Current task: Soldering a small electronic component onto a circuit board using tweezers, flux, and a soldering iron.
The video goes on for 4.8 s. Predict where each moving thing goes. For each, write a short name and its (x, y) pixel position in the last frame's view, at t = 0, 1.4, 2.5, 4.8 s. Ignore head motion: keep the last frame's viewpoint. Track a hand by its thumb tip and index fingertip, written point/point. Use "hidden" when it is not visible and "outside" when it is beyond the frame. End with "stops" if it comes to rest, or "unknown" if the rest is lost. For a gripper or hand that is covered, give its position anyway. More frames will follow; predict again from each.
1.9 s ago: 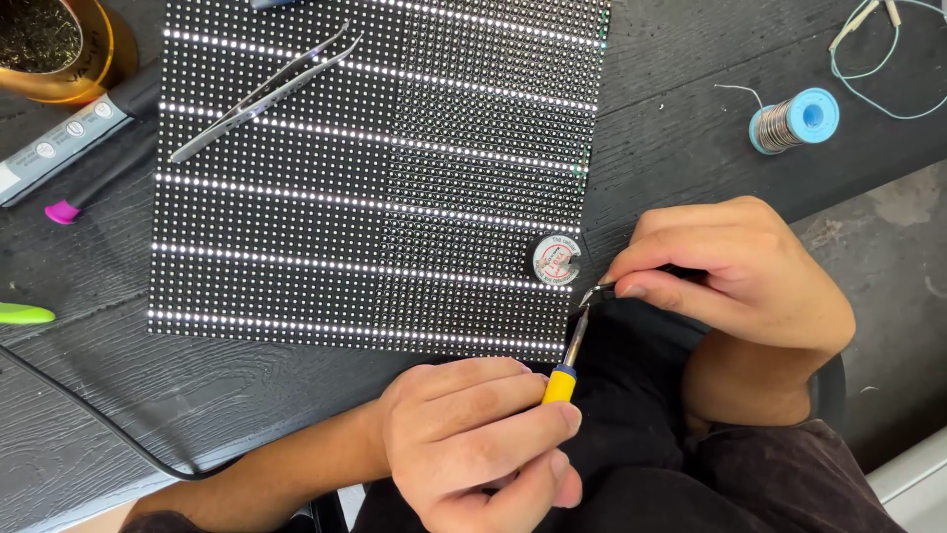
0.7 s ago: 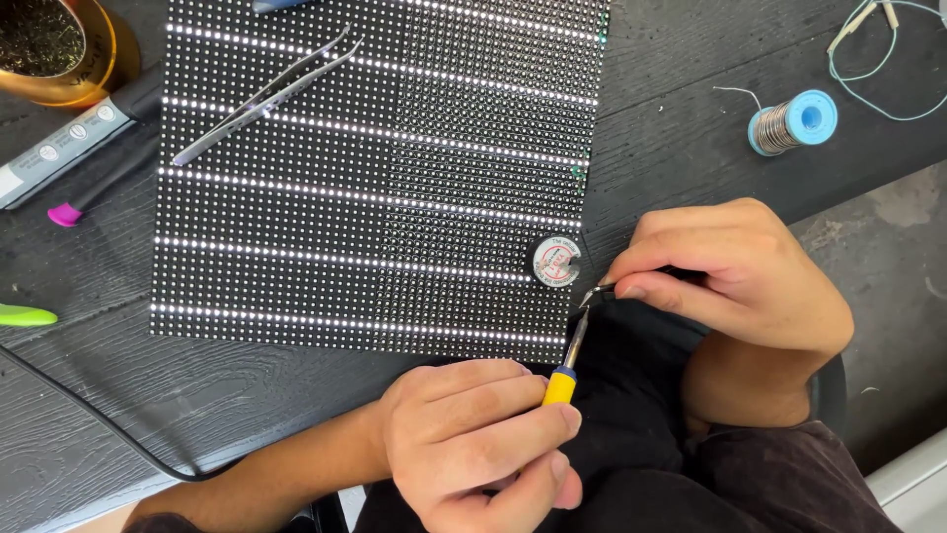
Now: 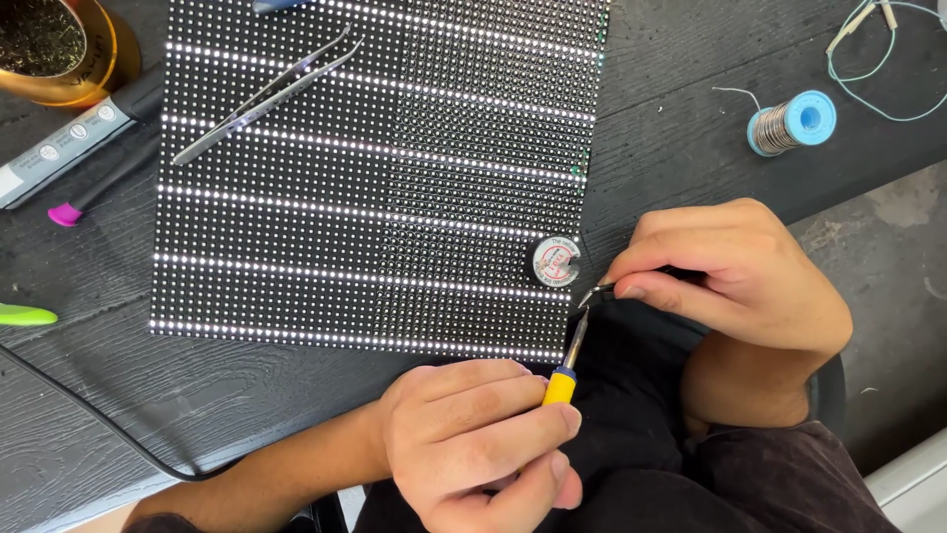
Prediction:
yellow and blue soldering iron: (556, 397) (555, 398) (555, 401) outside
left hand: (575, 480)/(541, 465) (578, 478)/(539, 466) (574, 483)/(539, 468) outside

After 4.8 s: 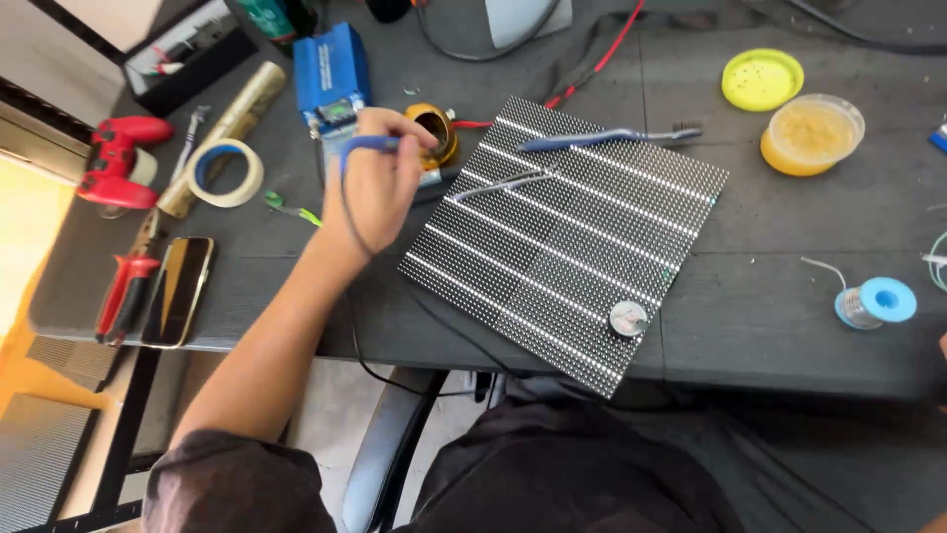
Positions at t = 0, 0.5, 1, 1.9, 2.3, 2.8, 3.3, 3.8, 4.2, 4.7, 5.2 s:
yellow and blue soldering iron: (394, 144) (379, 138) (456, 275) (847, 377) (942, 274) outside outside outside outside outside outside
small spool of copper wire: (627, 320) (627, 320) (627, 320) (622, 320) (619, 321) (621, 324) (659, 217) (679, 196) (693, 179) stops
left hand: (408, 138)/(420, 137) (395, 132)/(406, 137) (467, 284)/(495, 245) (770, 415)/(815, 414) (600, 328)/(661, 301) (635, 290)/(679, 282) (701, 204)/(746, 180) (913, 175)/outside outside outside outside

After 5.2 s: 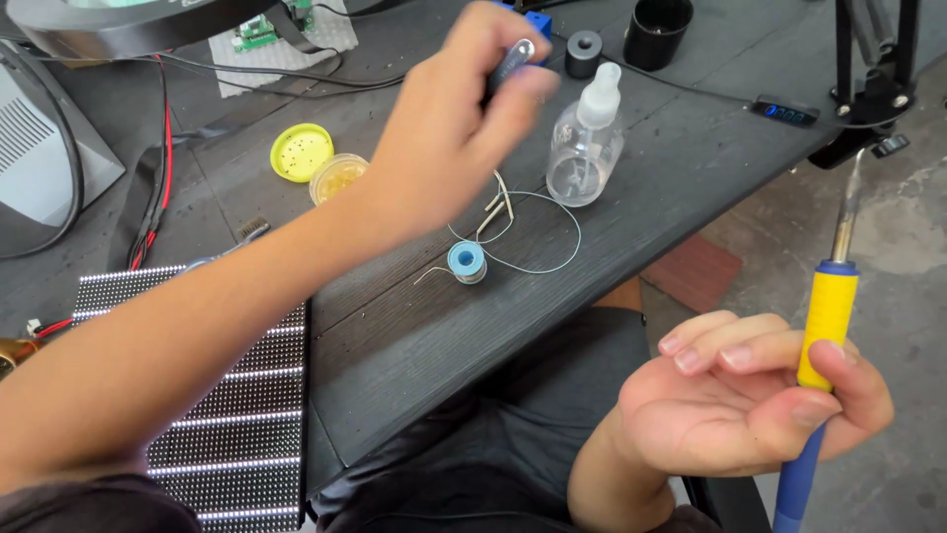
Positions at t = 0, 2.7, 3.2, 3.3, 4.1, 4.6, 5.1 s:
yellow and blue soldering iron: (818, 370) (704, 327) (589, 326) (569, 326) (440, 325) (327, 309) (313, 308)
black tweezers: (503, 74) hidden hidden hidden (185, 285) (234, 318) (238, 328)
tiny electronic component: hidden hidden hidden hidden hidden (227, 284) (250, 302)
right hand: (825, 412)/(823, 364) (718, 364)/(712, 319) unknown

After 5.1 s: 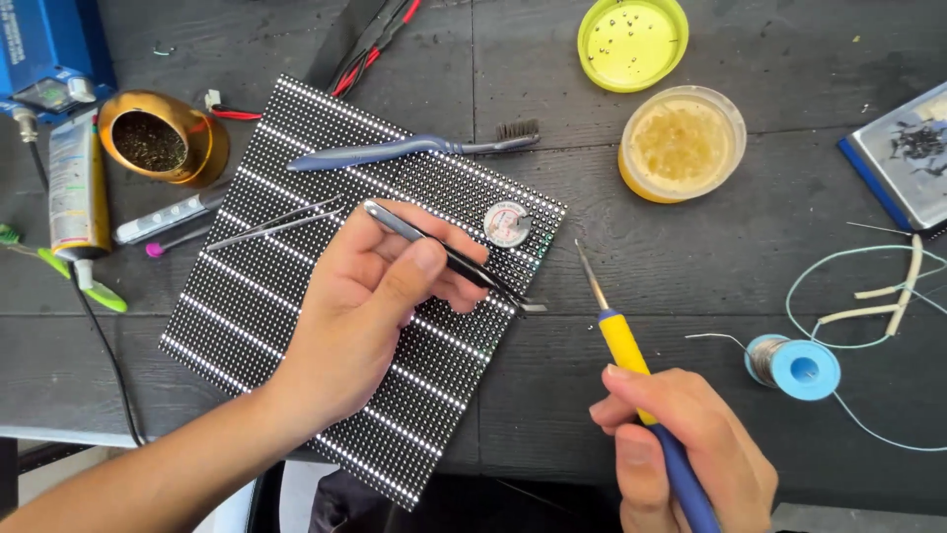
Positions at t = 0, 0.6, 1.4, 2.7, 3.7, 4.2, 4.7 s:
yellow and blue soldering iron: (645, 403) (667, 420) (664, 418) (663, 403) (664, 417) (725, 446) (834, 500)
black tweezers: (448, 258) (425, 284) (431, 288) (462, 203) (460, 226) (424, 202) (701, 106)
tiny electronic component: (536, 308) (525, 293) (523, 292) (548, 237) (524, 274) (515, 242) (699, 173)
left hand: (431, 249)/(443, 236) (446, 280)/(429, 269) (462, 283)/(431, 277) (497, 206)/(484, 201) (477, 236)/(495, 239) (448, 209)/(469, 201) (692, 147)/(695, 130)
right hand: (637, 423)/(610, 377) (659, 431)/(633, 383) (661, 433)/(629, 389) (653, 419)/(627, 374) (659, 429)/(642, 379) (717, 473)/(719, 412) outside/(834, 465)

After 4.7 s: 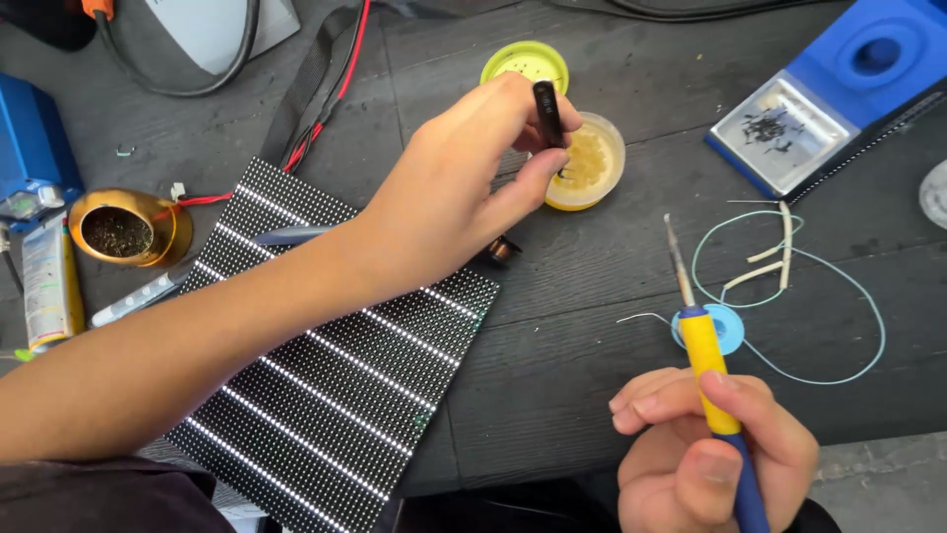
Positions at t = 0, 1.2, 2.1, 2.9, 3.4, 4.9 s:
yellow and blue soldering iron: (722, 417) (684, 397) (545, 364) (509, 381) (506, 386) (673, 387)
black tweezers: (552, 126) (469, 215) (400, 355) (396, 354) (381, 349) (510, 134)
tiny electronic component: (565, 176) (531, 257) (445, 323) (434, 326) (425, 335) (530, 175)
left hand: (555, 157)/(552, 144) (503, 232)/(496, 227) (436, 340)/(420, 340) (434, 336)/(417, 338) (417, 337)/(400, 340) (517, 161)/(525, 142)
right hand: (724, 452)/(722, 391) (682, 426)/(676, 370) (522, 371)/(525, 372) (484, 385)/(480, 377) (487, 382)/(474, 376) (586, 414)/(654, 372)

